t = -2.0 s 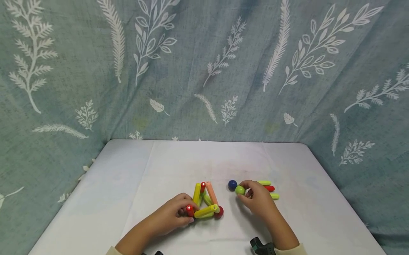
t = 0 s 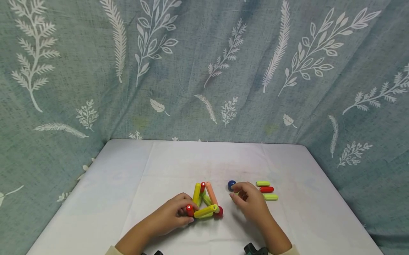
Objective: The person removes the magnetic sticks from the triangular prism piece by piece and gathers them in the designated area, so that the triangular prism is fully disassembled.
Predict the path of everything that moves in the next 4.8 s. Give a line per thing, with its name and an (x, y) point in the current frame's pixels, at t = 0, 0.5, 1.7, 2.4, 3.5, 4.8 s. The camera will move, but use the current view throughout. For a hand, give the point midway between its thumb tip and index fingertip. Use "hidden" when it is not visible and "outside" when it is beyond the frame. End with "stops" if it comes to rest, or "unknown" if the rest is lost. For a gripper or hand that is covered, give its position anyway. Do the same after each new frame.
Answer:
short red magnetic stick: (190, 210) (190, 210) (190, 211) (191, 209) (223, 194) (273, 204)
right hand: (222, 191) (201, 203) (182, 210) (185, 207) (220, 192) (269, 204)

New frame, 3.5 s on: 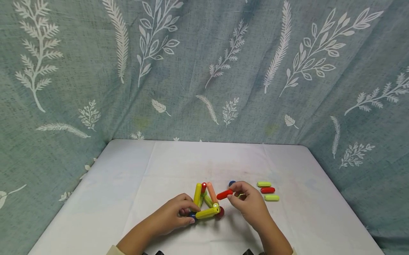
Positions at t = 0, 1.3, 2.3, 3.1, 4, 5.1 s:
short red magnetic stick: (224, 194) (274, 205) hidden (277, 205) stops
short red magnetic stick: (204, 188) (204, 188) (204, 188) (208, 189) (210, 187) (230, 176)
right hand: (221, 192) (271, 205) (232, 191) (200, 192) (201, 187) (220, 177)

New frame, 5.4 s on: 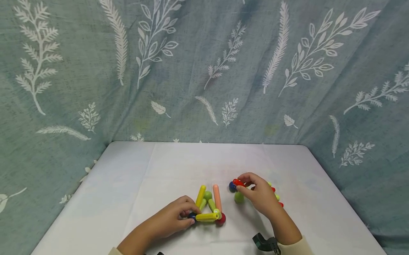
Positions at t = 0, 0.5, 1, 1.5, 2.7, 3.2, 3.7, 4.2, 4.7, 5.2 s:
short red magnetic stick: (238, 183) (259, 190) (272, 201) (276, 205) stops
right hand: (229, 183) (250, 191) (260, 201) (266, 205) (264, 198) (239, 200) (218, 209) (207, 215) (202, 219) (203, 218)

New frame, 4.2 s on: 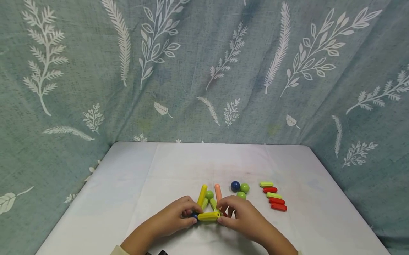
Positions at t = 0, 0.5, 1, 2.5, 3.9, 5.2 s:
long yellow magnetic stick: (208, 216) (209, 217) (209, 216) (230, 200) (278, 177) (293, 185)
right hand: (209, 215) (204, 218) (205, 217) (230, 195) (277, 175) (293, 184)

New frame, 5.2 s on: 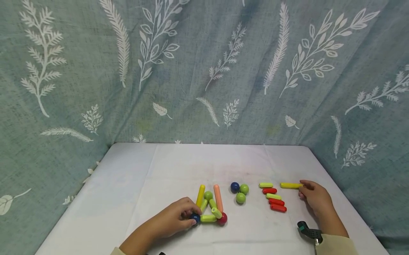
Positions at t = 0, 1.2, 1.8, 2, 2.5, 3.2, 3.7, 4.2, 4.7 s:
long peach magnetic stick: (219, 198) (219, 198) (217, 196) (217, 196) (218, 197) (217, 197) (218, 197) (217, 197) (229, 194)
right hand: (293, 185) (235, 187) (208, 196) (207, 200) (209, 205) (208, 205) (210, 204) (211, 205) (224, 197)

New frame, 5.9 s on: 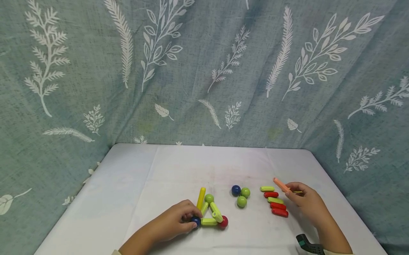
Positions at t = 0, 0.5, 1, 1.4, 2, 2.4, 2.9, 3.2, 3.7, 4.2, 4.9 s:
magnetic stick-and-ball structure: (210, 215) (210, 215) (210, 215) (210, 215) (210, 215) (210, 217) (210, 220) (210, 222) (210, 225) stops
long peach magnetic stick: (282, 186) (294, 193) (298, 196) stops
long yellow magnetic stick: (201, 198) (201, 198) (201, 198) (201, 198) (201, 198) (202, 199) (204, 201) (205, 202) (208, 205) (209, 207) (210, 209)
right hand: (276, 188) (288, 193) (293, 197) (295, 197) (300, 194) (293, 187) (250, 190) (228, 199) (210, 202) stops

